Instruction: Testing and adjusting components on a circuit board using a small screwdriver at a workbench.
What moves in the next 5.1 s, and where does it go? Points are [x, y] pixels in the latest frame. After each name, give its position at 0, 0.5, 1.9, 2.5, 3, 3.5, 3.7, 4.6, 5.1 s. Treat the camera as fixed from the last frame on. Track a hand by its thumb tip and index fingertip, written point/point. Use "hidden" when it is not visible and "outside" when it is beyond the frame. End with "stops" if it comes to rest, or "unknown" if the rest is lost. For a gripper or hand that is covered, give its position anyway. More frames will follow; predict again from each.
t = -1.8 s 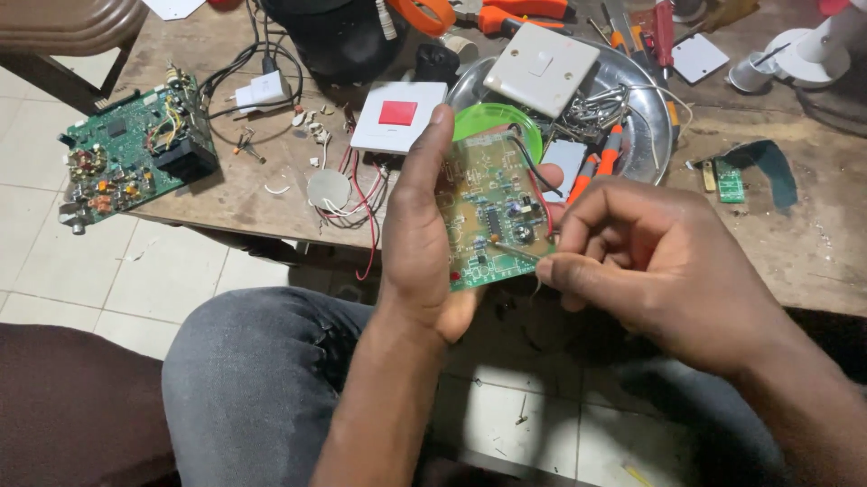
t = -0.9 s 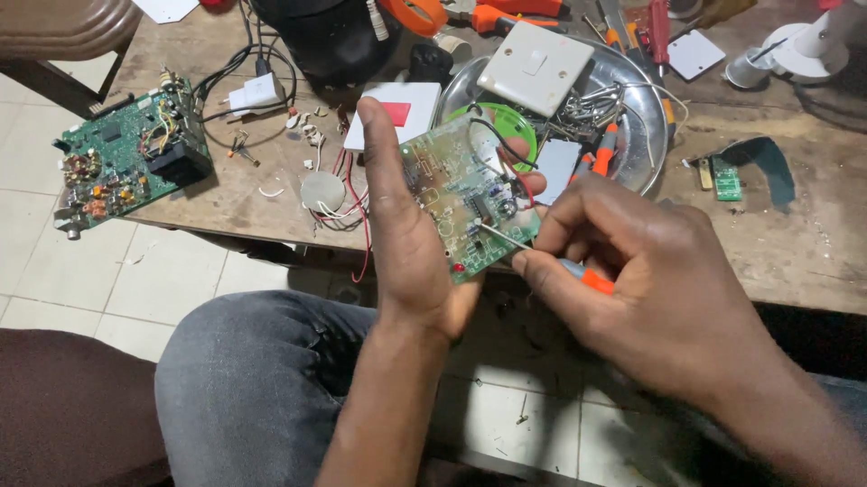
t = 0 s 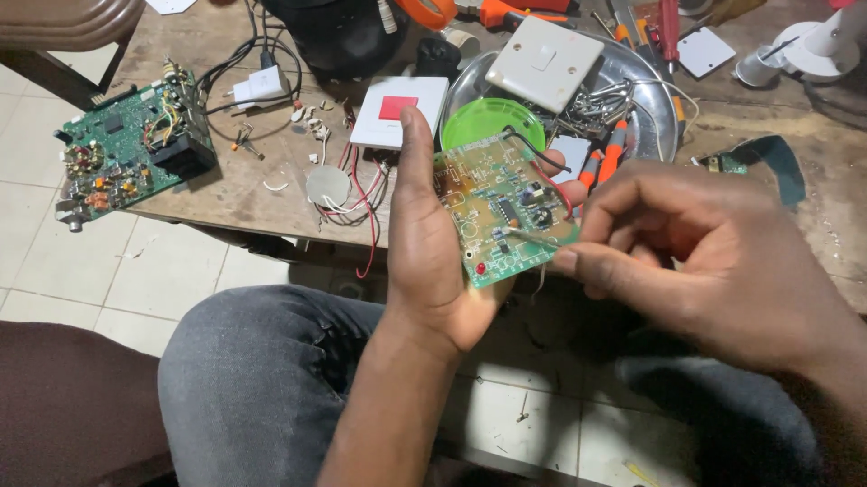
green and tan circuit board with red LED and wires: [504, 207] [527, 226] [521, 196] [511, 234] [513, 240] [531, 243] [531, 244] [494, 208] [492, 206]
small orange and gray screwdriver: [550, 243] [600, 239] [604, 214] [585, 235] [604, 233] [589, 252] [596, 243] [589, 262] [588, 259]
left hand: [402, 110]/[529, 131] [465, 117]/[540, 138] [450, 120]/[515, 99] [443, 121]/[540, 118] [453, 125]/[537, 111] [500, 139]/[556, 153] [497, 139]/[565, 160] [427, 122]/[516, 134] [429, 112]/[512, 128]
right hand: [566, 260]/[592, 256] [567, 261]/[556, 244] [565, 237]/[576, 232] [561, 263]/[582, 235] [559, 264]/[542, 246] [558, 275]/[551, 268] [553, 271]/[554, 273] [585, 282]/[570, 253] [587, 276]/[570, 248]

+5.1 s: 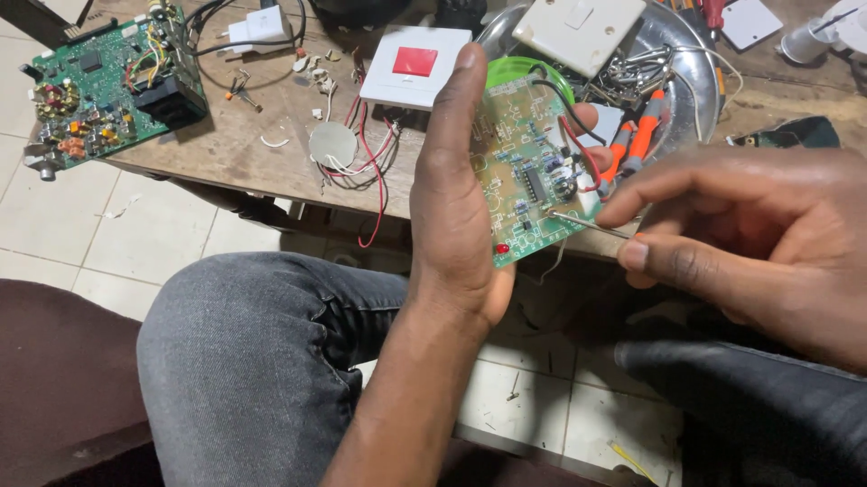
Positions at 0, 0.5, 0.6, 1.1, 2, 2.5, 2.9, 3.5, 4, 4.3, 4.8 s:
green and tan circuit board with red LED and wires: [528, 169] [509, 172] [505, 171] [519, 168] [543, 188] [546, 191] [550, 193] [546, 190] stops
small orange and gray screwdriver: [623, 235] [599, 226] [591, 224] [609, 227] [610, 232] [609, 238] [605, 240] [611, 232] [606, 235] [587, 240] [604, 237]
left hand: [470, 51]/[557, 81] [439, 83]/[526, 99] [430, 83]/[522, 101] [442, 60]/[536, 78] [471, 78]/[574, 109] [481, 82]/[578, 91] [491, 75]/[580, 100] [482, 74]/[577, 98] [489, 71]/[572, 100] [492, 73]/[576, 97] [485, 65]/[563, 85]
right hand: [621, 254]/[604, 223] [607, 242]/[590, 217] [601, 244]/[586, 219] [622, 240]/[594, 221] [618, 244]/[595, 221] [616, 253]/[596, 230] [615, 250]/[591, 231] [621, 242]/[596, 223] [611, 248]/[593, 231] [599, 253]/[580, 235] [605, 251]/[591, 234]

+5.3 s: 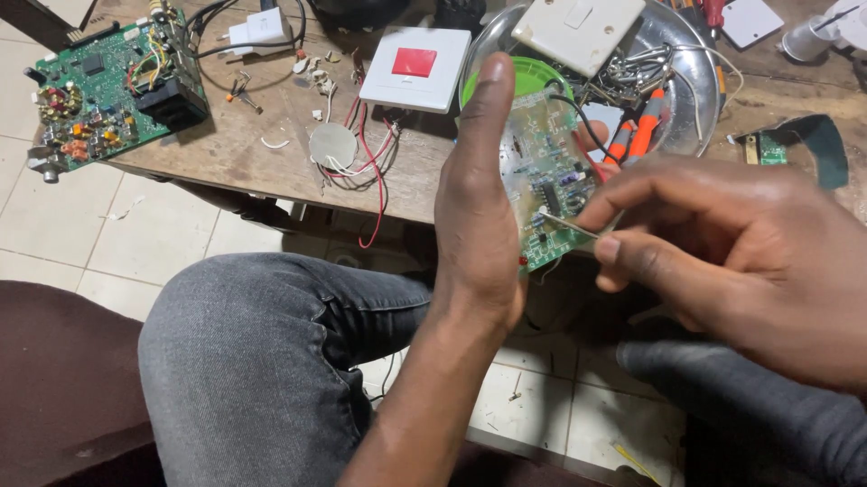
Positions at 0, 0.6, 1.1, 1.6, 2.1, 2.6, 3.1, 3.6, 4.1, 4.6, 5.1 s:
green and tan circuit board with red LED and wires: [547, 180] [557, 177] [556, 176] [555, 168] [558, 171] [550, 181] [550, 180] [551, 175] [533, 158] stops
small orange and gray screwdriver: [593, 235] [596, 240] [607, 234] [581, 236] [581, 236] [589, 233] [591, 231] [590, 227] [563, 222] [552, 223] [565, 216]
left hand: [494, 66]/[573, 96] [496, 51]/[593, 105] [491, 57]/[546, 32] [515, 71]/[568, 80] [525, 77]/[549, 58] [501, 60]/[593, 86] [499, 57]/[587, 91] [510, 66]/[580, 83] [477, 79]/[552, 101] [463, 74]/[568, 95] [472, 69]/[589, 95]
right hand: [598, 247]/[583, 236] [600, 255]/[582, 241] [620, 247]/[601, 235] [595, 241]/[582, 255] [592, 244]/[583, 256] [603, 240]/[593, 252] [607, 240]/[595, 246] [603, 235]/[594, 253] [570, 230]/[570, 249] [565, 232]/[564, 252] [579, 226]/[580, 252]

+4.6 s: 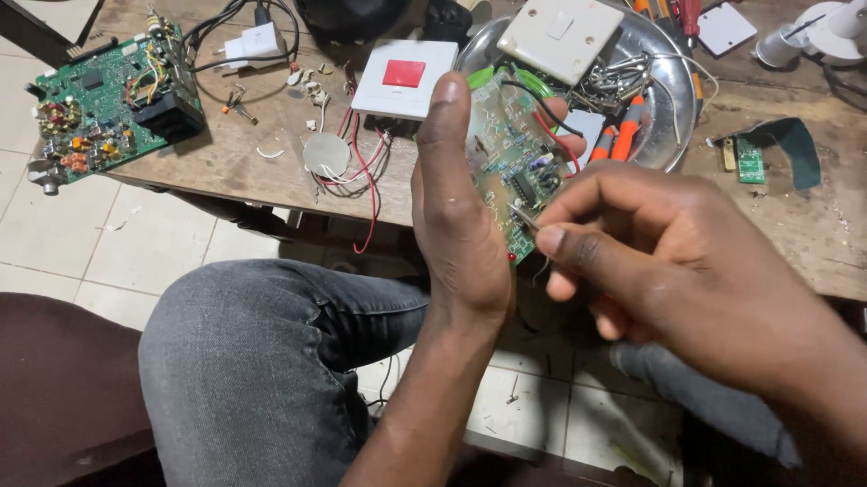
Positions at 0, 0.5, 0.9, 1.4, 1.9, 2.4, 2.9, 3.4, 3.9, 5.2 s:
green and tan circuit board with red LED and wires: [512, 162] [516, 167] [515, 172] [514, 170] [523, 162] [540, 171] [533, 176] [538, 178] [532, 194] [523, 188]
small orange and gray screwdriver: [534, 226] [546, 219] [541, 227] [537, 249] [555, 225] [565, 242] [565, 243] [558, 243] [546, 254] [542, 280]
left hand: [442, 87]/[543, 105] [449, 83]/[562, 105] [452, 92]/[546, 117] [444, 70]/[547, 83] [455, 67]/[581, 107] [484, 75]/[595, 120] [458, 61]/[587, 105] [481, 75]/[552, 65] [480, 65]/[582, 135] [466, 57]/[569, 106]
right hand: [546, 234]/[546, 253] [560, 229]/[562, 254] [548, 237]/[555, 268] [549, 265]/[550, 279] [568, 238]/[568, 255] [570, 257]/[571, 265] [572, 257]/[581, 265] [567, 256]/[576, 263] [548, 272]/[559, 285] [547, 299]/[552, 302]

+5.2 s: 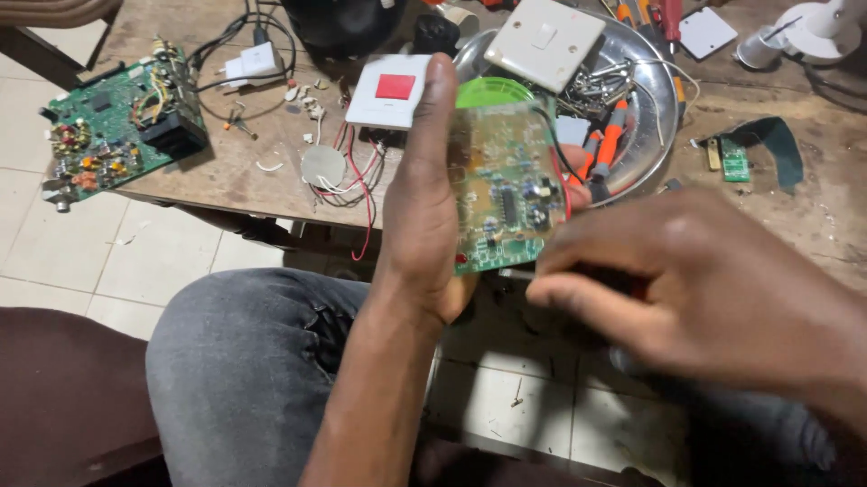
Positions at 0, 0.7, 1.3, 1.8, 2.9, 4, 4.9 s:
green and tan circuit board with red LED and wires: [504, 187] [491, 160] [484, 164] [476, 163] [503, 186] [493, 179] [470, 177]
small orange and gray screwdriver: [527, 275] [543, 232] [524, 220] [530, 198] [527, 232] [526, 215] [502, 225]
left hand: [441, 66]/[545, 108] [413, 76]/[514, 78] [408, 96]/[491, 92] [400, 97]/[484, 91] [494, 110]/[511, 131] [479, 114]/[513, 125] [422, 122]/[480, 116]
right hand: [531, 292]/[538, 295] [557, 247]/[558, 261] [538, 229]/[546, 245] [552, 211]/[551, 227] [535, 258]/[572, 276] [539, 233]/[560, 261] [513, 245]/[536, 281]

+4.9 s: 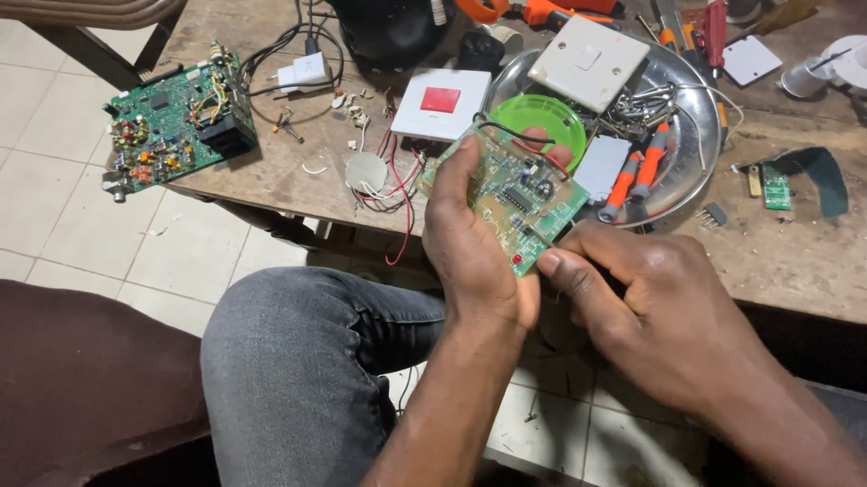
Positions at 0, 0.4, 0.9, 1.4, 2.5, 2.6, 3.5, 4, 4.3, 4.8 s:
green and tan circuit board with red LED and wires: [515, 193] [525, 187] [518, 188] [518, 186] [531, 191] [531, 192] [528, 172] [522, 172] [521, 169] [524, 180]
small orange and gray screwdriver: [543, 242] [554, 238] [589, 290] [563, 222] [572, 235] [571, 236] [621, 298] [556, 230] [598, 295] [574, 238]
left hand: [472, 139]/[529, 136] [491, 119]/[545, 128] [464, 129]/[528, 119] [480, 121]/[539, 126] [511, 127]/[552, 137] [513, 129]/[555, 136] [486, 119]/[544, 121] [490, 121]/[551, 130] [479, 113]/[551, 122] [492, 117]/[551, 128]
right hand: [554, 262]/[574, 299] [556, 252]/[571, 295] [556, 231]/[546, 274] [559, 234]/[556, 278] [568, 256]/[568, 276] [567, 257]/[572, 274] [561, 237]/[552, 280] [554, 248]/[555, 281] [557, 238]/[549, 286] [579, 249]/[573, 264]

